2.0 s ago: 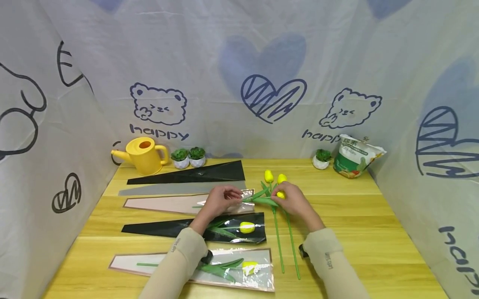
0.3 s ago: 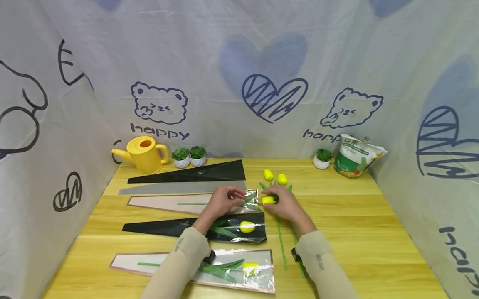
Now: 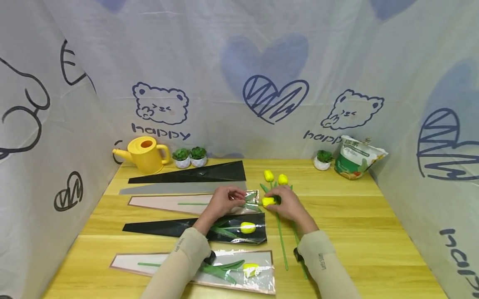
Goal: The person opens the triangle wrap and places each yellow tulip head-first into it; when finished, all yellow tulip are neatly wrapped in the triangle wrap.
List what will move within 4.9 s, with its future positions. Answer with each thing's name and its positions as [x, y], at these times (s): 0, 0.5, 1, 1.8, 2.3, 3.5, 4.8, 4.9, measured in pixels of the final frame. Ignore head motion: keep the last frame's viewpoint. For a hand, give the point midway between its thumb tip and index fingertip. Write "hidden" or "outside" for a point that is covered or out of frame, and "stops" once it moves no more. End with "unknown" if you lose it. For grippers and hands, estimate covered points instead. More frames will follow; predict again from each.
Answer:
yellow tulip: [237, 203] [235, 203] [229, 203] [224, 203] [223, 203] [214, 203] stops
left hand: [244, 196] [244, 195] [246, 195] [247, 197] [241, 196] [236, 199] stops
right hand: [263, 199] [261, 196] [257, 196] [255, 198] [254, 197] [249, 199] [255, 196] [255, 196]

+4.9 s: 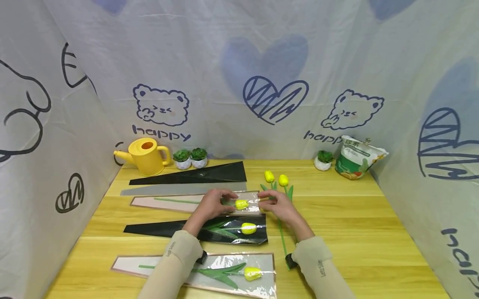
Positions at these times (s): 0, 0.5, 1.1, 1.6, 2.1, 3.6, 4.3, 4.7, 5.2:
left hand: [235, 201] [236, 201] [234, 199] [235, 201] [238, 203] [232, 189] [236, 188] stops
right hand: [256, 196] [256, 196] [281, 192] [296, 204] [292, 210] [288, 215] stops

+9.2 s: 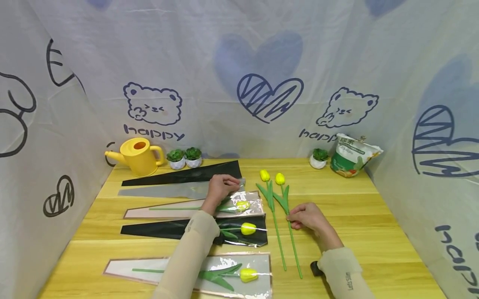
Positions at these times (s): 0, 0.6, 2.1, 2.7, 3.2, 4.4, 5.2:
yellow tulip: [287, 213] [288, 213] [309, 189] [314, 185] [318, 182] [281, 178] [268, 183]
left hand: [238, 183] [238, 182] [236, 170] [237, 172] [239, 176] [241, 177] [243, 177]
right hand: [284, 213] [285, 213] [302, 190] [306, 185] [307, 181] [272, 177] [260, 182]

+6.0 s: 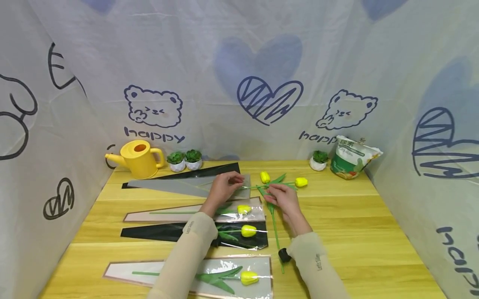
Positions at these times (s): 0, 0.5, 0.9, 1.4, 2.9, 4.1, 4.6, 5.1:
grey translucent triangle wrap: [196, 186] [197, 186] [196, 187] [196, 187] [198, 186] [201, 190] [201, 195] [201, 196]
yellow tulip: [264, 186] [264, 186] [264, 186] [263, 185] [248, 183] [241, 185] [243, 188] [239, 189]
right hand: [267, 184] [295, 173] [288, 181] [287, 182] [267, 180] [260, 182] [263, 183] [257, 184]

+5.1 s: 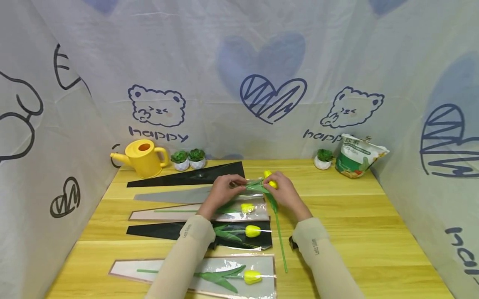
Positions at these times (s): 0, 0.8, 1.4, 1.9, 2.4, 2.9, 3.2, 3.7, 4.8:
yellow tulip: [242, 189] [243, 192] [243, 189] [234, 190] [227, 190] [226, 191] [226, 191] [223, 195] [223, 194]
right hand: [261, 183] [270, 187] [271, 182] [264, 182] [261, 179] [261, 179] [261, 178] [260, 180] [281, 198]

